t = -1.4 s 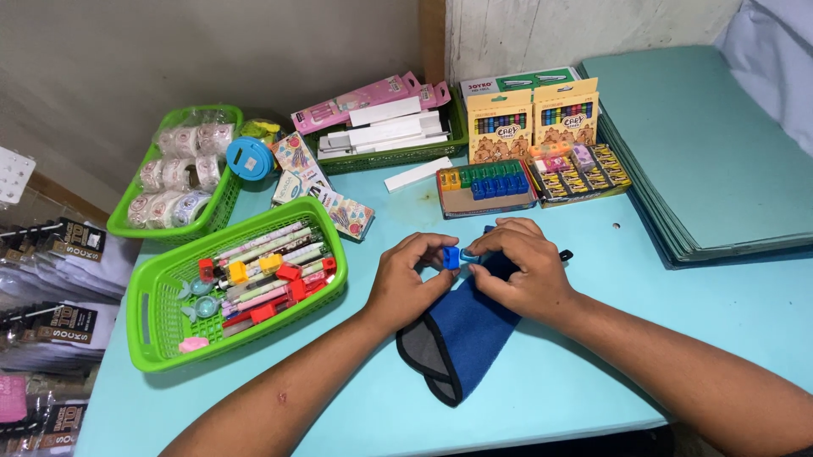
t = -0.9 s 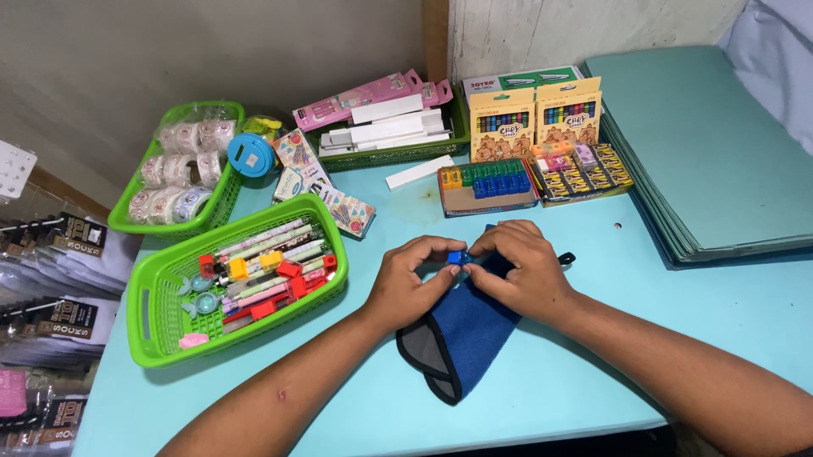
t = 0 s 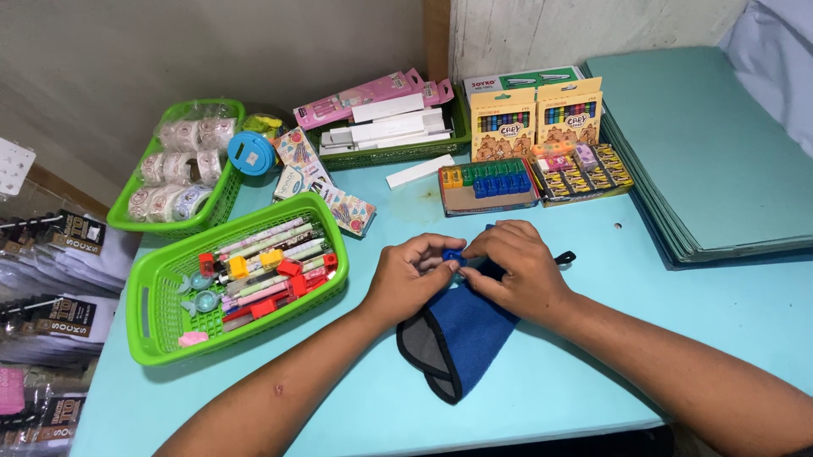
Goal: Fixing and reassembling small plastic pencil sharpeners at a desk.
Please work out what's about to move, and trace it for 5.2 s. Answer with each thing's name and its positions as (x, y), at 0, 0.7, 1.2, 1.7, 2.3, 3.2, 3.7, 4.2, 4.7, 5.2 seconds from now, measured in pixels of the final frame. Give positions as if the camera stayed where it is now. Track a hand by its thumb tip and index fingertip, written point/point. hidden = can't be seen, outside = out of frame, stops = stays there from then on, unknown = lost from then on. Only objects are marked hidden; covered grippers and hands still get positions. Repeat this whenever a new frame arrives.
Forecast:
blue pencil sharpener: (452, 256) (456, 258) (464, 248) (464, 256) (463, 254) (471, 172) (472, 180) stops
left hand: (454, 264)/(461, 246) (441, 249)/(460, 236) (451, 262)/(460, 237) (461, 274)/(463, 244) (461, 268)/(460, 246) (474, 182)/(470, 165) (470, 186)/(467, 173) (464, 186)/(466, 181) (466, 188)/(464, 182) (474, 189)/(463, 185)
right hand: (465, 275)/(471, 258) (460, 280)/(457, 242) (471, 263)/(476, 237) (472, 269)/(474, 250) (473, 266)/(471, 247) (504, 180)/(502, 159) (499, 186)/(492, 170) (494, 189)/(487, 174) (495, 190)/(487, 174) (502, 184)/(493, 172)

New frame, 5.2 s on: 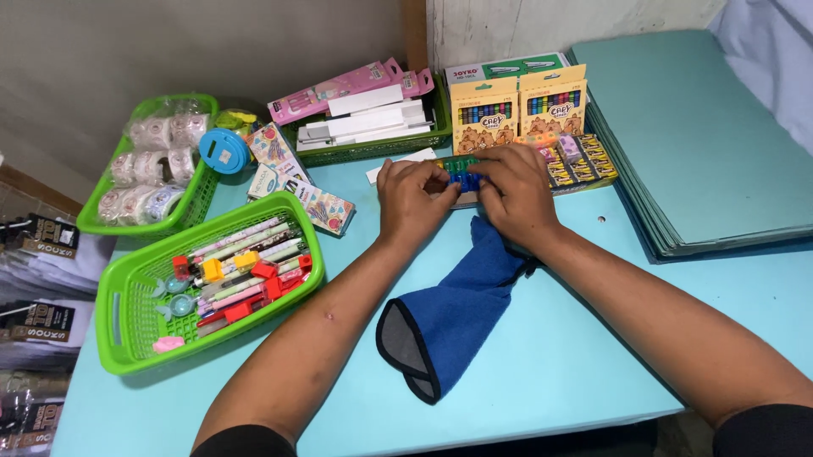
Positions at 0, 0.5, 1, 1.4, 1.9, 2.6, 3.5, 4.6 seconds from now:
blue and grey cloth: (453, 310) (453, 310) (386, 306) (404, 313) (500, 293) (501, 302) (503, 306) (498, 299)
yellow pencil sharpener: (246, 259) (246, 259) (259, 263) (309, 226) (457, 221) (461, 232) (435, 232) (427, 237)
left hand: (456, 188)/(445, 184) (460, 221)/(445, 220) (242, 295)/(245, 267) (282, 244)/(291, 226) (453, 244)/(457, 207) (459, 249)/(457, 223) (437, 240)/(451, 223) (460, 243)/(452, 217)
right hand: (485, 183)/(475, 170) (470, 237)/(479, 221) (318, 214)/(318, 218) (352, 218)/(353, 222) (462, 227)/(466, 224) (467, 233)/(469, 237) (477, 227)/(472, 239) (473, 220)/(471, 210)

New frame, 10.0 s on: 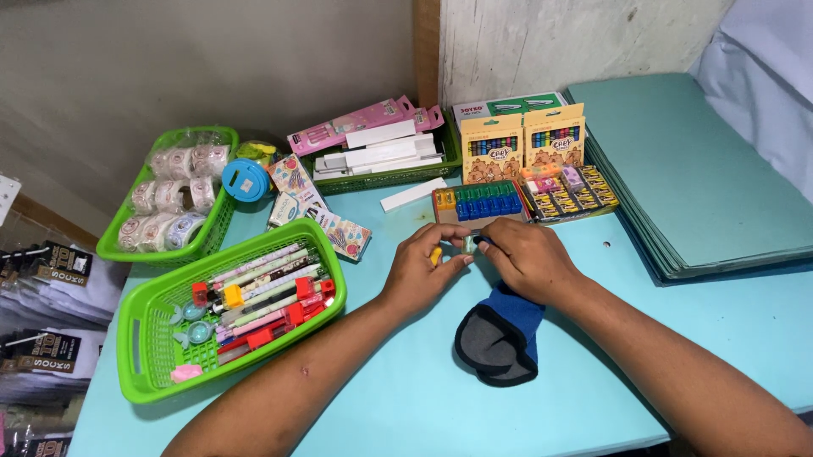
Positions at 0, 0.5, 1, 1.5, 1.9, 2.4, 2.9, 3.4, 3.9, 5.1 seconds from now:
yellow pencil sharpener: (436, 255) (436, 255) (435, 257) (435, 257) (437, 260) (443, 265) (441, 255) (446, 250) (456, 264) (464, 241)
clear yellowish sharpener cover: (470, 245) (468, 249) (467, 248) (467, 248) (469, 252) (474, 260) stops
left hand: (469, 260)/(465, 234) (472, 262)/(466, 237) (473, 264)/(468, 237) (473, 263)/(464, 238) (472, 266)/(469, 239) (477, 274)/(473, 240) (449, 267)/(463, 242) (449, 264)/(466, 220) (456, 272)/(482, 223) (466, 254)/(468, 235)
right hand: (483, 246)/(487, 242) (485, 248)/(486, 244) (484, 251)/(489, 250) (483, 253)/(486, 242) (483, 256)/(484, 245) (488, 263)/(492, 253) (492, 255)/(495, 245) (488, 258)/(487, 244) (467, 277)/(465, 257) (482, 253)/(485, 241)

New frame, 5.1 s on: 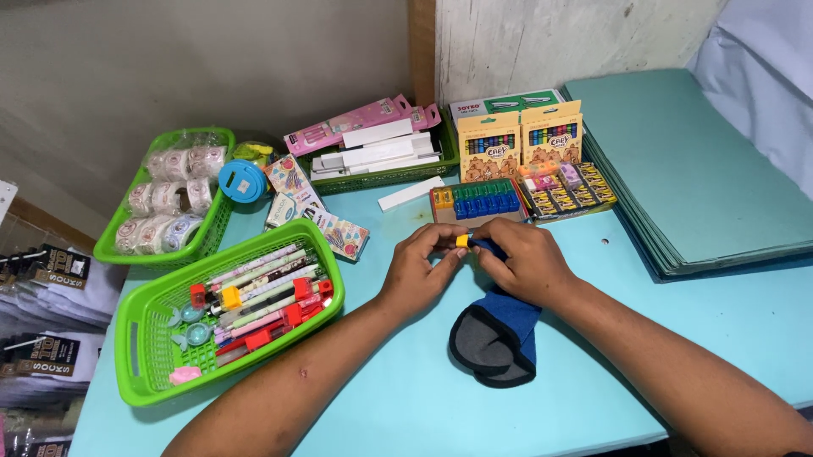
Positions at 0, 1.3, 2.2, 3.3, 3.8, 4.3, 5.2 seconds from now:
yellow pencil sharpener: (462, 241) (455, 237) (445, 231) (453, 231) (459, 236) stops
clear yellowish sharpener cover: (474, 263) (474, 263) hidden (462, 230) (465, 234) (466, 237) hidden
left hand: (464, 254)/(466, 235) (458, 247)/(456, 226) (449, 245)/(446, 216) (458, 247)/(455, 213) (463, 253)/(462, 216) (458, 247)/(451, 219) (460, 256)/(451, 216)
right hand: (480, 252)/(484, 240) (491, 241)/(507, 242) (480, 262)/(485, 251) (476, 246)/(470, 231) (474, 250)/(476, 239) (471, 252)/(472, 224) (465, 258)/(471, 236)

